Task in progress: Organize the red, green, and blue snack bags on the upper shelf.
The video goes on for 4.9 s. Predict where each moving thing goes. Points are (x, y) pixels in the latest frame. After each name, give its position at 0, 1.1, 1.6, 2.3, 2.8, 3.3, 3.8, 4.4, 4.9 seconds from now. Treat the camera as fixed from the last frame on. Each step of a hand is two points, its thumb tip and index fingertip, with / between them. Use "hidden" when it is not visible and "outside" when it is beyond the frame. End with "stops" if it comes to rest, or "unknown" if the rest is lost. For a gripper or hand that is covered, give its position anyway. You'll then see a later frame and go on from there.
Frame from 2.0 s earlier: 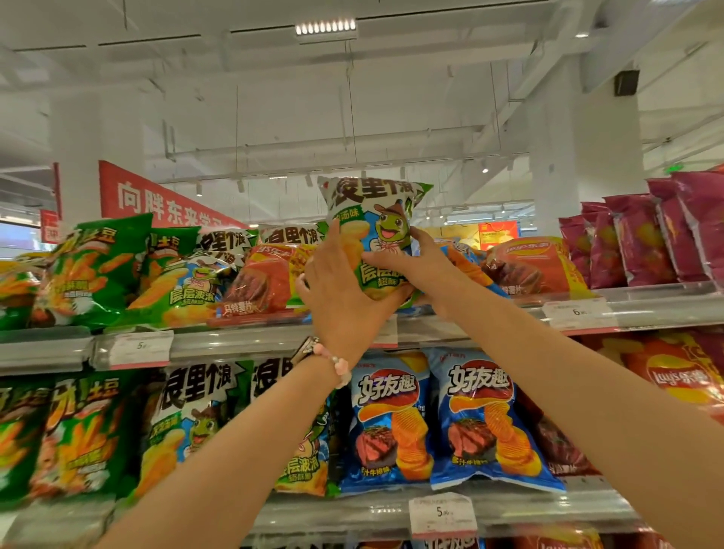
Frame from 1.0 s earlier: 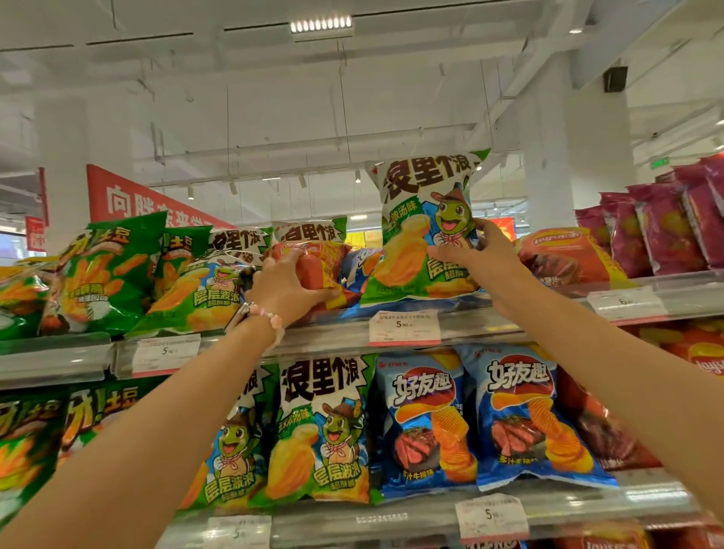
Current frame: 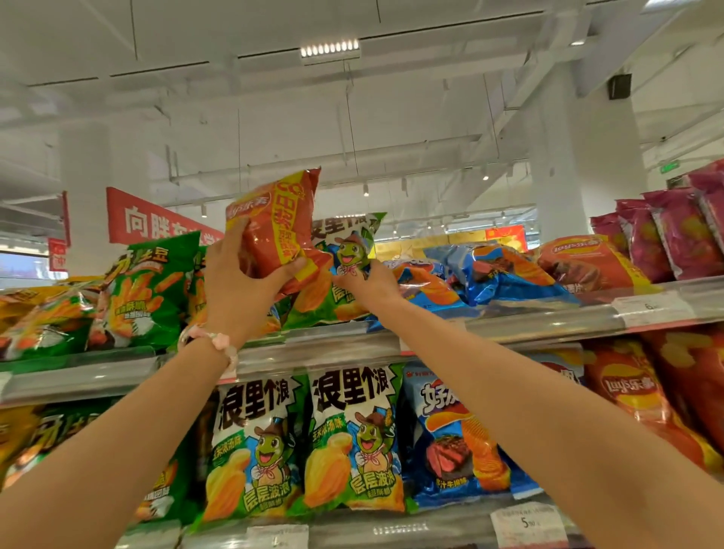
green and white cartoon snack bag: (337, 269) (318, 262) stops
red Lay's chip bag: (275, 229) (450, 233) (644, 213) (697, 223) (714, 228) (681, 237) stops
left hand: (303, 259)/(244, 214) (484, 288)/(440, 219) (684, 274)/(627, 199) outside/(658, 256) outside outside/(667, 223) outside/(677, 214) outside outside
right hand: (330, 272)/(359, 264) (460, 227)/(483, 206) (646, 212)/(664, 180) (723, 222)/outside (703, 223)/(693, 210) (714, 264)/(699, 217) outside outside outside

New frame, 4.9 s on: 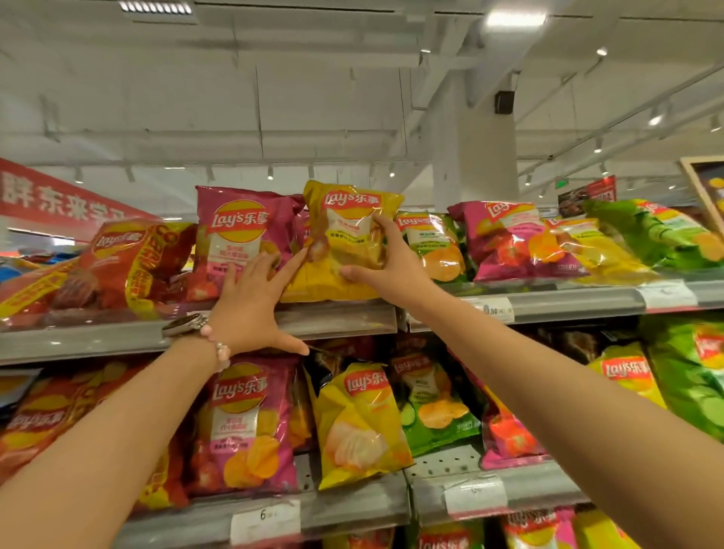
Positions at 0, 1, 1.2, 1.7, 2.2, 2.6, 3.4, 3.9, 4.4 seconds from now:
yellow Lay's classic chip bag: (343, 242) (396, 228) (406, 226) (413, 229) (392, 232) (336, 224) (195, 254) (217, 253) (228, 250)
pink Lay's tomato chip bag: (511, 240) (511, 240) (511, 240) (501, 240) (495, 238) (480, 197) (324, 230) (332, 239) (332, 241)
left hand: (312, 348)/(300, 242) (412, 234)/(369, 208) (423, 232)/(376, 206) (448, 238)/(388, 208) (437, 245)/(358, 210) (365, 238)/(303, 199) (188, 264)/(144, 218) (211, 265)/(175, 220) (221, 262)/(178, 214)
right hand: (339, 265)/(374, 211) (409, 265)/(443, 183) (480, 209)/(490, 176) (491, 247)/(517, 201) (485, 256)/(519, 206) (470, 218)/(519, 168) (294, 259)/(337, 195) (304, 259)/(335, 217) (304, 257)/(334, 215)

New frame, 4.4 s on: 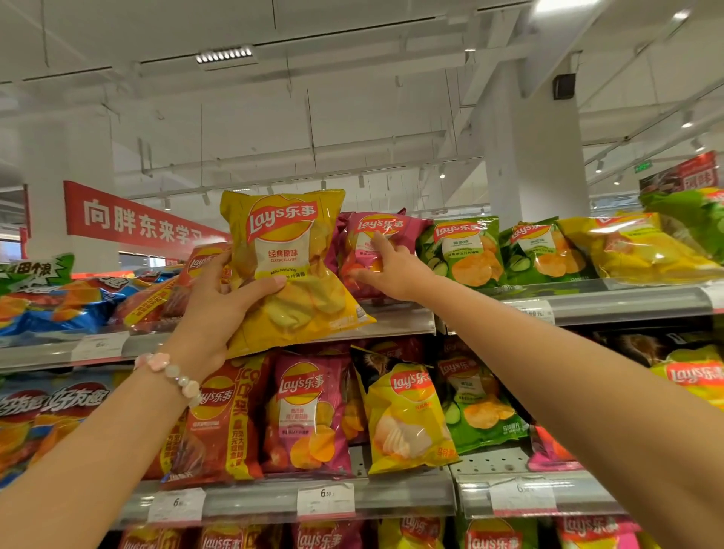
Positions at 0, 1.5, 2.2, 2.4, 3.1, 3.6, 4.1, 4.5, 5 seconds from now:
yellow Lay's classic chip bag: (287, 267) (651, 205) outside outside outside outside (712, 194) (697, 194) outside
pink Lay's tomato chip bag: (378, 251) (505, 237) stops
green Lay's cucumber chip bag: (690, 217) (690, 217) (639, 223) (645, 222) (667, 183) (576, 179) (519, 228) (520, 239) (540, 244)
left hand: (282, 279)/(250, 241) (643, 194)/(619, 203) outside outside outside (675, 206)/(655, 164) (585, 249)/(558, 210) (567, 271)/(549, 234) (572, 266)/(557, 230)
right hand: (350, 269)/(376, 230) (718, 214)/(703, 180) outside outside outside outside outside outside outside

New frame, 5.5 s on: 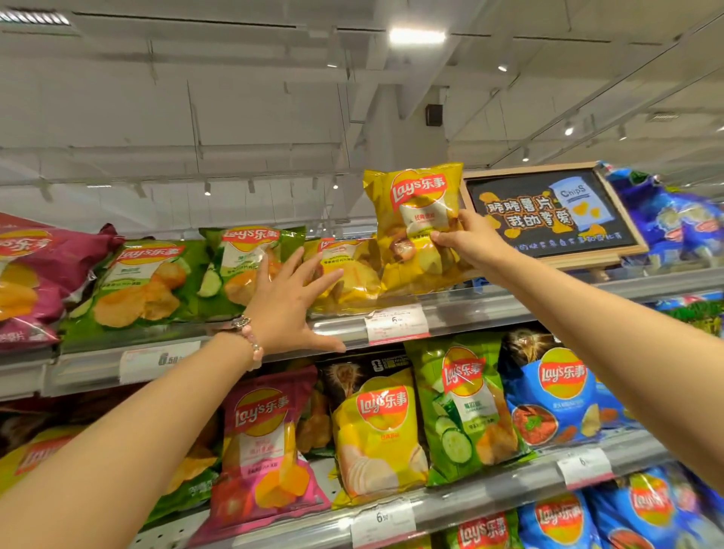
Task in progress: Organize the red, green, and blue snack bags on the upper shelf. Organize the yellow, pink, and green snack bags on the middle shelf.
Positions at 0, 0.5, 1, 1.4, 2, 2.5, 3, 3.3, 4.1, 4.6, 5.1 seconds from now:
yellow Lay's classic chip bag: (419, 229) (411, 247) (414, 254) (414, 255) (424, 250) stops
green Lay's cucumber chip bag: (468, 403) (468, 403) (468, 403) (468, 403) (468, 403) (462, 398) (462, 399) (464, 399) (397, 421) (372, 426) (271, 438)
pink Lay's tomato chip bag: (262, 451) (262, 451) (262, 451) (262, 451) (262, 451) (262, 451) (262, 451) (262, 451) (267, 440) (233, 437) (118, 472)
left hand: (347, 343)/(342, 264) (344, 342)/(341, 282) (345, 340)/(341, 285) (345, 339)/(341, 283) (354, 363)/(341, 312) (404, 543)/(393, 427) (399, 536)/(393, 427) (399, 537)/(394, 428) (301, 488)/(217, 426) (263, 479)/(215, 422) (139, 531)/(88, 455)
right hand: (427, 233)/(437, 217) (410, 246)/(423, 223) (408, 263)/(416, 239) (409, 265)/(424, 240) (433, 308)/(441, 277) (457, 405)/(480, 355) (457, 413)/(479, 363) (464, 405)/(482, 361) (395, 434)/(419, 384) (364, 434)/(396, 388) (264, 439)/(302, 394)

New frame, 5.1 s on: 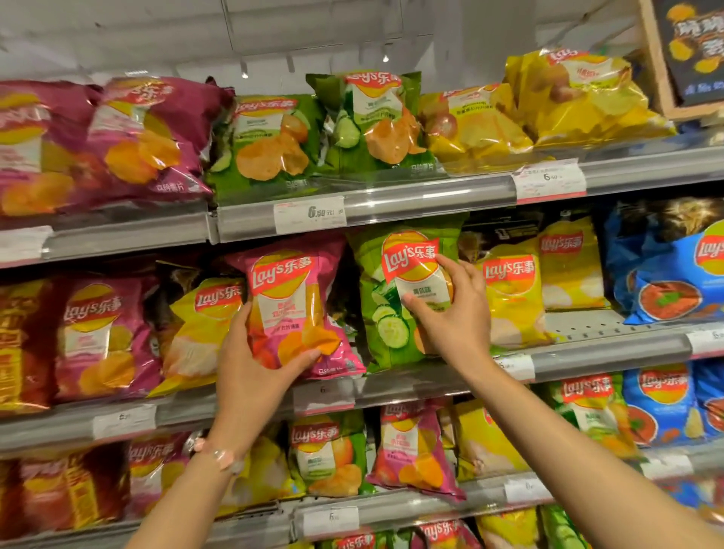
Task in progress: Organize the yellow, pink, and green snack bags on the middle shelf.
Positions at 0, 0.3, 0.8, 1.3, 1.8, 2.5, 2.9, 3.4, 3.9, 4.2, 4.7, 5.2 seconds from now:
green Lay's cucumber chip bag: (409, 292) (391, 293) (384, 305) (401, 307) stops
pink Lay's tomato chip bag: (292, 308) (274, 317) (267, 330) (276, 310) (297, 314) (297, 308) (274, 307) (208, 315) (203, 318) (191, 311) stops
yellow and black Lay's chip bag: (204, 326) (204, 326) (204, 326) (204, 326) (224, 322) (208, 317) (153, 344) (91, 368) (97, 367) (170, 357) (330, 344) (506, 313)
left hand: (322, 351)/(259, 295) (302, 369)/(243, 306) (296, 380)/(243, 312) (303, 364)/(247, 301) (219, 345)/(153, 313) (189, 352)/(162, 330) (109, 398)/(101, 366) (27, 439)/(15, 395) (31, 443)/(17, 397) (122, 445)/(105, 374) (262, 363)/(264, 364) (441, 366)/(423, 328)
right hand: (406, 292)/(437, 254) (387, 292)/(418, 264) (382, 307)/(416, 274) (278, 332)/(335, 282) (306, 337)/(335, 285) (306, 329)/(334, 282) (283, 319)/(310, 276) (209, 330)/(240, 293) (202, 341)/(230, 305) (131, 373)/(207, 296) (309, 353)/(353, 273) (516, 319)/(555, 246)

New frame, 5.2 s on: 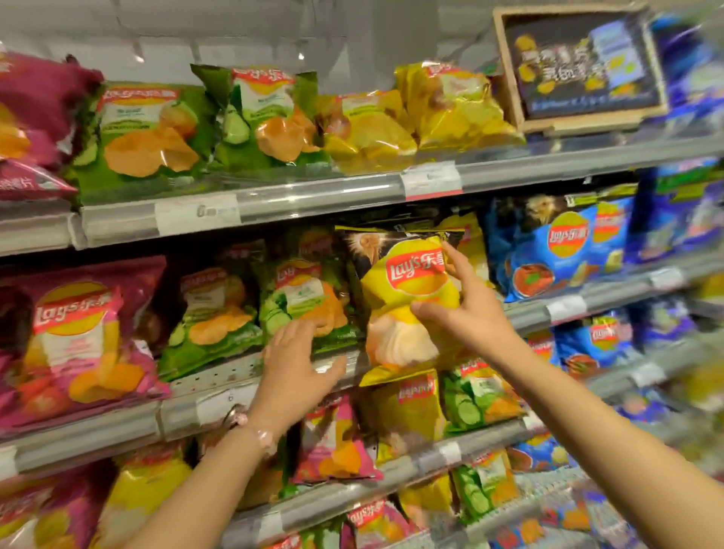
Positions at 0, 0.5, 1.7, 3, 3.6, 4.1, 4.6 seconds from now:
yellow and black Lay's chip bag: (407, 301) (495, 259) (479, 260) stops
green Lay's cucumber chip bag: (480, 394) (480, 394) (480, 394) (479, 382) (495, 386) (478, 407) (453, 419)
left hand: (348, 356)/(331, 323) (430, 366)/(411, 281) (427, 364)/(402, 291) (397, 440)/(404, 402) (415, 457)/(409, 392) (375, 448)/(310, 414) (369, 443)/(318, 416)
right hand: (409, 305)/(439, 238) (494, 265)/(524, 207) (483, 280)/(514, 245) (479, 409)/(502, 361) (494, 418)/(518, 369) (476, 449)/(503, 396) (451, 466)/(479, 408)

